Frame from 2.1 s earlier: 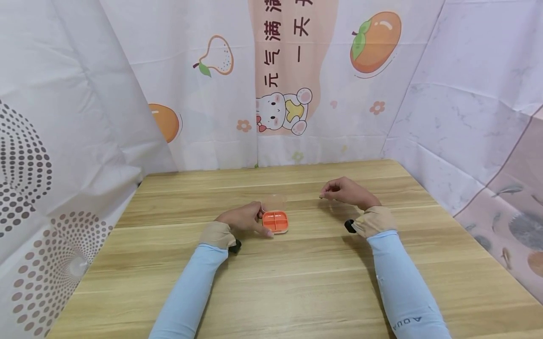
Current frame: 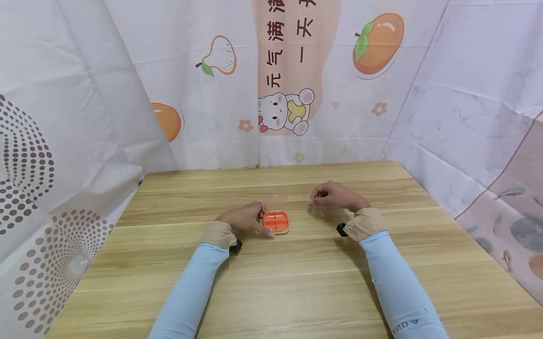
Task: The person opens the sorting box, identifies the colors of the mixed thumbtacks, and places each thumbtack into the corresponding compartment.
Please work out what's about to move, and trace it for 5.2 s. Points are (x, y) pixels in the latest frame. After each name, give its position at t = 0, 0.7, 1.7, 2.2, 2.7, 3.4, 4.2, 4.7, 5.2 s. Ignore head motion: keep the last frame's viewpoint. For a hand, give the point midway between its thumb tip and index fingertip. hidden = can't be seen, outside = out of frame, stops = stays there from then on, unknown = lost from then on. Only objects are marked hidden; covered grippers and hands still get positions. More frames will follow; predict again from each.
small pale thumbtack: (311, 202) (306, 205) (301, 207) (297, 209) (289, 211) (277, 212) (271, 215) hidden hidden
right hand: (316, 204) (313, 205) (306, 208) (302, 210) (294, 213) (280, 214) (276, 218) stops

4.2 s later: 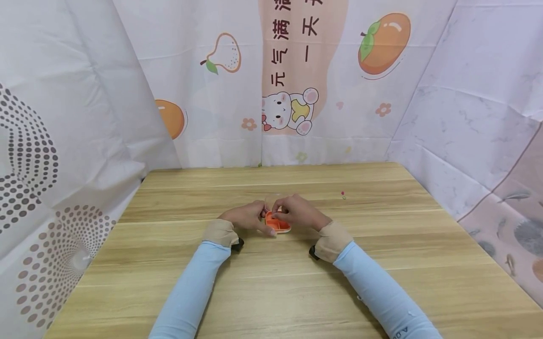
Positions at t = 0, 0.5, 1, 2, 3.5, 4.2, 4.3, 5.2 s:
right hand: (278, 217) (278, 218) (282, 218) (294, 217) (312, 207) (321, 203) (323, 202) (336, 196)

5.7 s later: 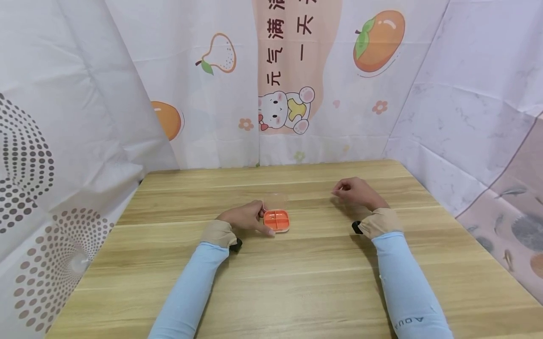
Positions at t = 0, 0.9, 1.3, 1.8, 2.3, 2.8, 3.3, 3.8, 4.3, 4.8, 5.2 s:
green thumbtack: (342, 196) (342, 196) (342, 196) (343, 196) (343, 196) (349, 177) (345, 178) (340, 185) (336, 189) (333, 193) (329, 195)
right hand: (339, 193) (348, 194) (348, 197) (351, 199) (351, 198) (357, 178) (356, 178) (347, 186) (345, 190) (340, 193) (336, 193)

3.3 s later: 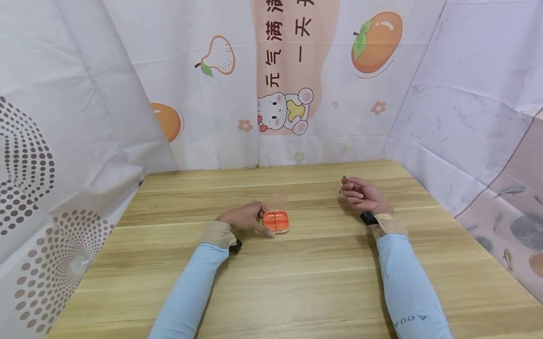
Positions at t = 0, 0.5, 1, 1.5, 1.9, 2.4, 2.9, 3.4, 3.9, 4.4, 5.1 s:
green thumbtack: (344, 178) (339, 186) (335, 189) (332, 193) (328, 195) (324, 197) (318, 198) (314, 200) (309, 202) (305, 203) (301, 204)
right hand: (355, 179) (346, 186) (344, 190) (339, 194) (335, 194) (331, 196) (325, 197) (320, 199) (316, 201) (311, 202) (306, 204)

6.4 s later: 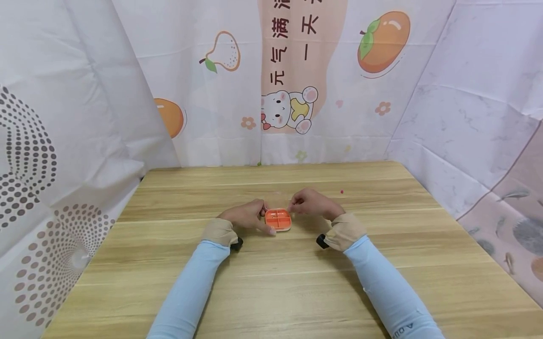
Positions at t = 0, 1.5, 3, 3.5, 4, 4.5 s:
right hand: (294, 211) (289, 215) (325, 194) (333, 191) (342, 190) (348, 189)

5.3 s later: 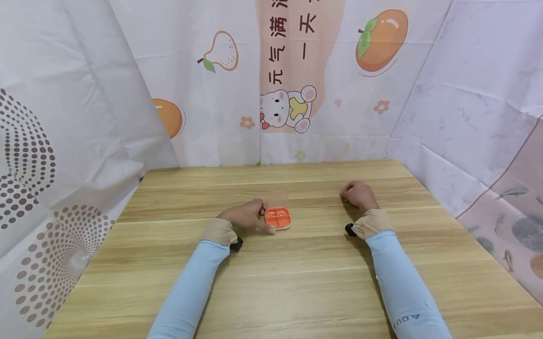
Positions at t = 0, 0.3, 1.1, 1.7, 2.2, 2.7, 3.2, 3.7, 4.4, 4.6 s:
red thumbtack: hidden hidden (341, 194) (340, 194) (340, 193) (349, 175) (345, 175) (336, 182) (328, 189) (325, 190)
right hand: (348, 194) (348, 194) (348, 193) (346, 197) (347, 194) (356, 176) (354, 177) (343, 183) (336, 189) (334, 191)

